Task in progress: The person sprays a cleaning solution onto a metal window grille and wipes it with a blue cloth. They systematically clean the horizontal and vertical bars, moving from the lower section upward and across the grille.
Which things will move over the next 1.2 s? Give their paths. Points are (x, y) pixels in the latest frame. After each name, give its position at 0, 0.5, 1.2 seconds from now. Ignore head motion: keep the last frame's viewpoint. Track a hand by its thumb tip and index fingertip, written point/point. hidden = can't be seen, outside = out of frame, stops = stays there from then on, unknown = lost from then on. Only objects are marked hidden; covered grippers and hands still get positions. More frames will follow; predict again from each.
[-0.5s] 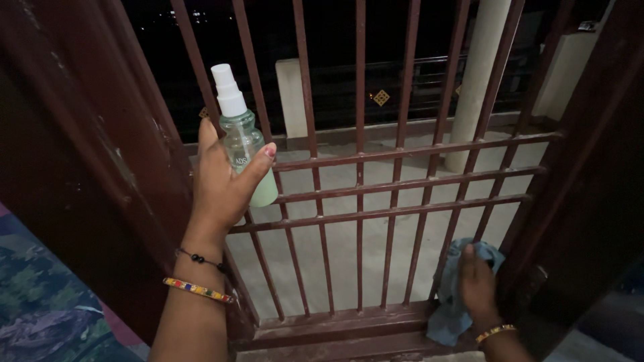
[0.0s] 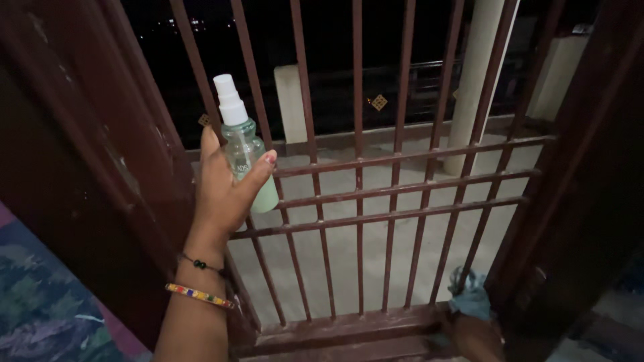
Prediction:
blue cloth: (466, 305) (462, 299) (440, 308)
right hand: (464, 298)/(460, 304) (473, 292)/(478, 288) (436, 312)/(453, 297)

